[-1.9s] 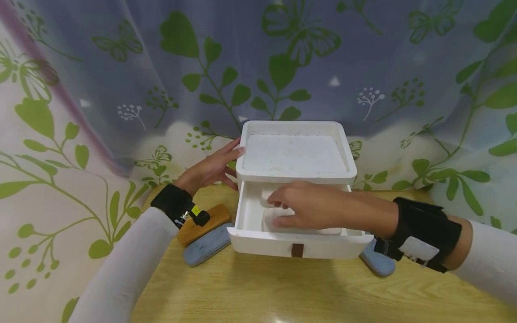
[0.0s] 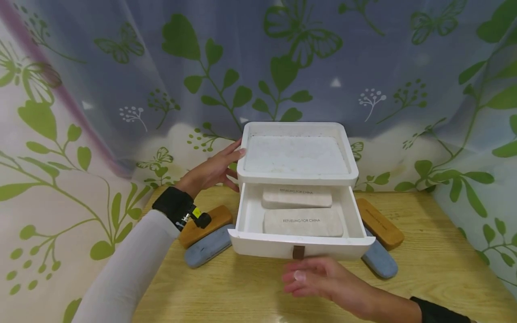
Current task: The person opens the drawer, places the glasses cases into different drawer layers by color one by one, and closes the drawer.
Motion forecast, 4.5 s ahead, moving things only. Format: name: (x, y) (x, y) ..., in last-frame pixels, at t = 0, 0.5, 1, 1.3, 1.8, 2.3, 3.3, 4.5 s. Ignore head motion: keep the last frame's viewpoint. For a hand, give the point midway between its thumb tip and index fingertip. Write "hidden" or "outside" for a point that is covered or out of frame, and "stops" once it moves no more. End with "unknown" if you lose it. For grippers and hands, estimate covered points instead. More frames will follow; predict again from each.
white drawer with brown pull tab: (301, 233) (300, 233) (300, 233) (300, 231) (300, 225) (298, 213) (296, 197) (296, 194)
right hand: (290, 265) (296, 264) (298, 260) (299, 258) (301, 251) (298, 232) (295, 210) (293, 203)

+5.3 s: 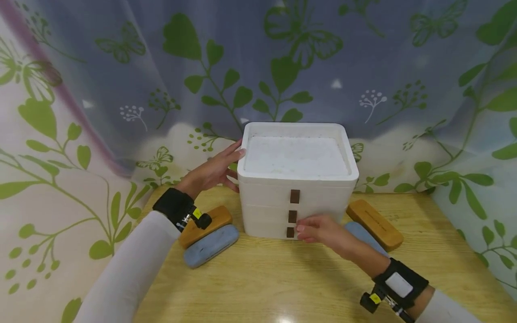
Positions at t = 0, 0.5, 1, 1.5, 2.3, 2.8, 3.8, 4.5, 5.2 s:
white drawer with brown pull tab: (293, 215) (293, 215) (293, 215) (294, 216) (293, 224) (293, 228) (294, 235) (293, 240) (295, 243)
right hand: (294, 223) (288, 223) (289, 222) (292, 224) (291, 240) (290, 248) (292, 260) (289, 273) (296, 280)

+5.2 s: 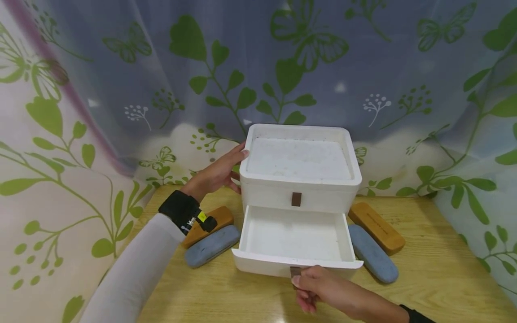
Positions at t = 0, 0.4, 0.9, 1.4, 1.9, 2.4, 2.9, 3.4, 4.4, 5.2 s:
blue glasses case: (373, 254) (373, 254) (373, 254) (373, 254) (373, 254) (373, 254) (371, 252) (368, 250) (382, 243) (364, 220)
right hand: (298, 282) (304, 281) (296, 282) (302, 296) (345, 251) (366, 230) (366, 237) (360, 245) (376, 235) (361, 220)

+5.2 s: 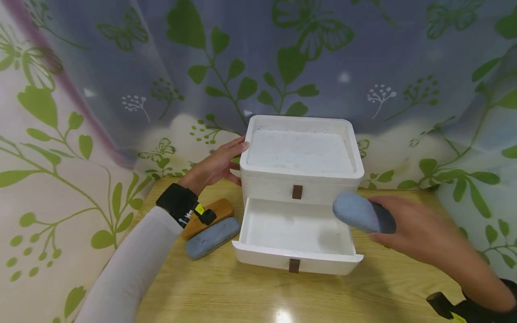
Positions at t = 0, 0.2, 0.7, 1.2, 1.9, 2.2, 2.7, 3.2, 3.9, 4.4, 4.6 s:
blue glasses case: (368, 215) (348, 213) (315, 218) (300, 223) stops
right hand: (362, 214) (344, 212) (310, 215) (300, 223) (299, 223) (297, 219) (296, 219) (320, 166) (346, 150) (341, 152) (342, 153)

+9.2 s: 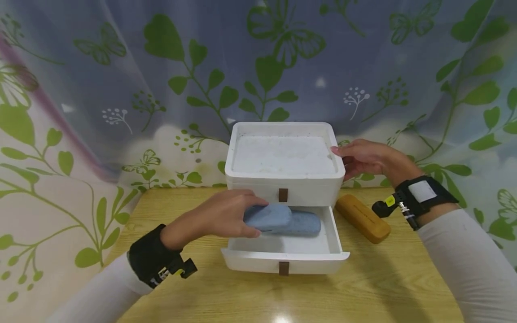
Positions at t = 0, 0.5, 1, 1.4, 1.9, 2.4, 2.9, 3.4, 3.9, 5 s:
blue glasses case: (258, 218) (272, 230) (277, 239) stops
left hand: (265, 216) (280, 226) (285, 234) (281, 241) (283, 238) (283, 240) (283, 234) (294, 229) (287, 269) (282, 280)

